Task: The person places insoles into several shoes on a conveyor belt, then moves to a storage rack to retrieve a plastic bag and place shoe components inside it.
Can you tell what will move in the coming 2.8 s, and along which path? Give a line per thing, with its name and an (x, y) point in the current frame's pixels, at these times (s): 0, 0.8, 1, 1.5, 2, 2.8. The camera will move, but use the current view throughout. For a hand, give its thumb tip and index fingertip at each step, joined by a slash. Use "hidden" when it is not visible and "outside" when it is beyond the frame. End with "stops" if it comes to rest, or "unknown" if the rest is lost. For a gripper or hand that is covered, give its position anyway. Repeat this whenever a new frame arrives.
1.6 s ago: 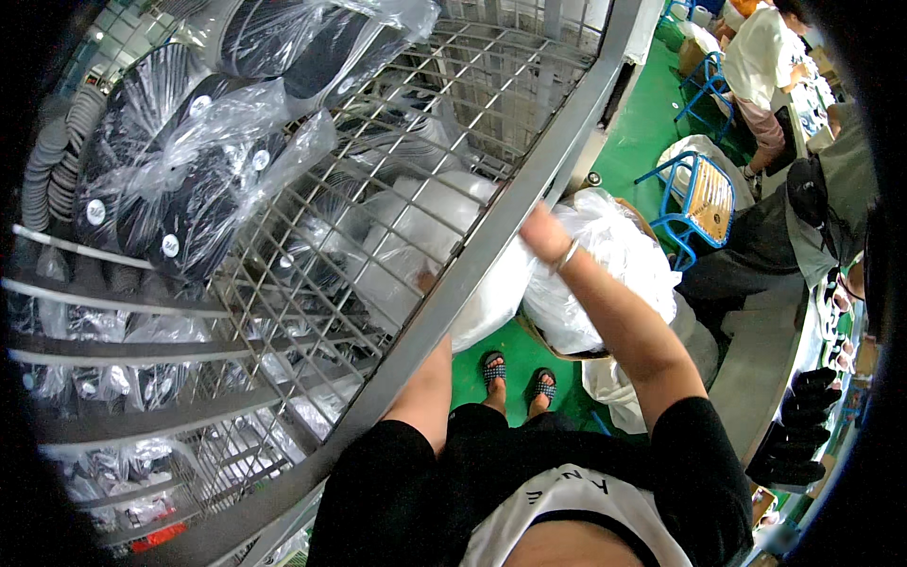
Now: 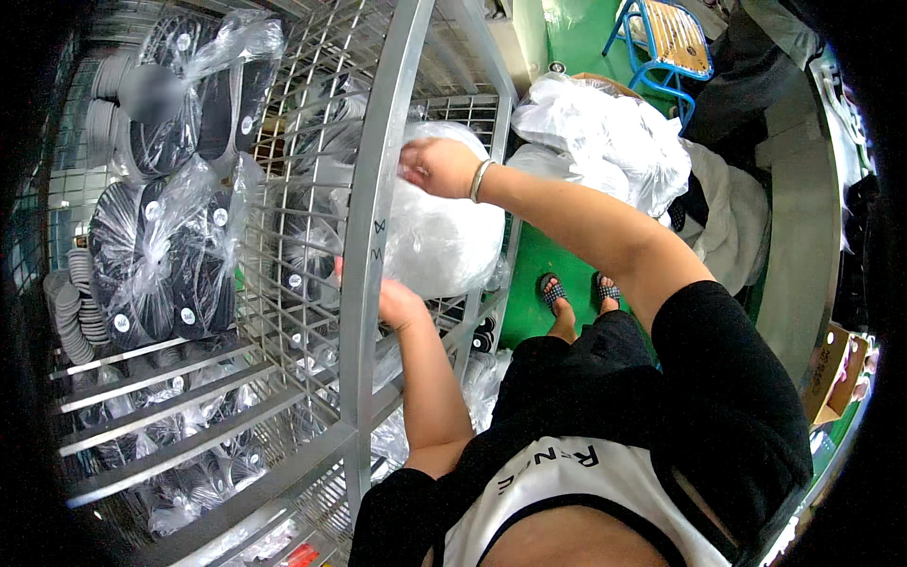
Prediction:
translucent plastic bag of white components: (429, 220) (460, 221) (460, 221) hidden hidden hidden
left hand: (354, 262)/(352, 254) (568, 334)/(559, 300) (616, 366)/(620, 343) (685, 509)/(691, 503) (774, 512)/(779, 507) (773, 505)/(780, 495)
right hand: (407, 173)/(407, 168) (612, 367)/(615, 355) (628, 420)/(630, 410) (616, 535)/(617, 529) outside (735, 543)/(734, 544)

